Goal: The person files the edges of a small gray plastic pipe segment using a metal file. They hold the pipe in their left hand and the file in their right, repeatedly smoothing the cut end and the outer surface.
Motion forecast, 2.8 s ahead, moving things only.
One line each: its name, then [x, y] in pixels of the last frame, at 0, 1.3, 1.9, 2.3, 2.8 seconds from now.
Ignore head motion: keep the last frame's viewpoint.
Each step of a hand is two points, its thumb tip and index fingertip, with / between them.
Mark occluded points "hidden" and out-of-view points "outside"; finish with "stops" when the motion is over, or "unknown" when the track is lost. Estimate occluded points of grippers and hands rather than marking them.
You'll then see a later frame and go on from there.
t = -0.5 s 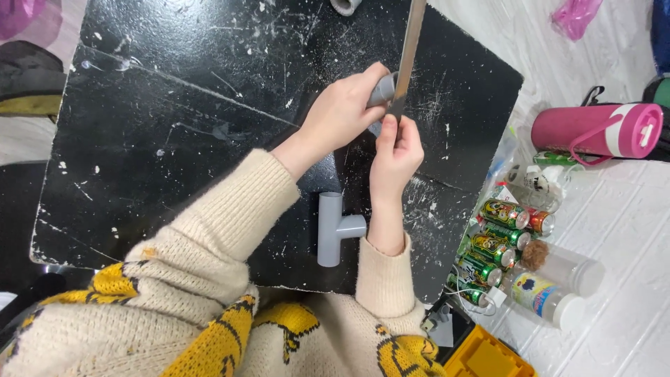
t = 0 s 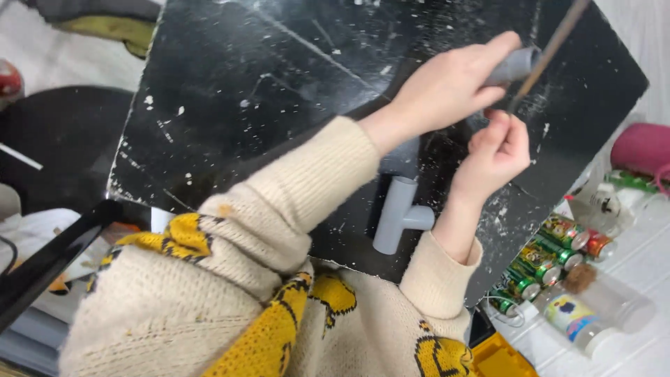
short gray plastic pipe segment: [510, 67] [523, 80] [520, 71] [518, 72] [495, 91]
long flat metal file: [546, 57] [580, 50] [579, 44] [574, 48] [540, 64]
left hand: [495, 92]/[513, 50] [496, 99]/[526, 59] [497, 91]/[522, 57] [497, 94]/[517, 61] [492, 113]/[509, 83]

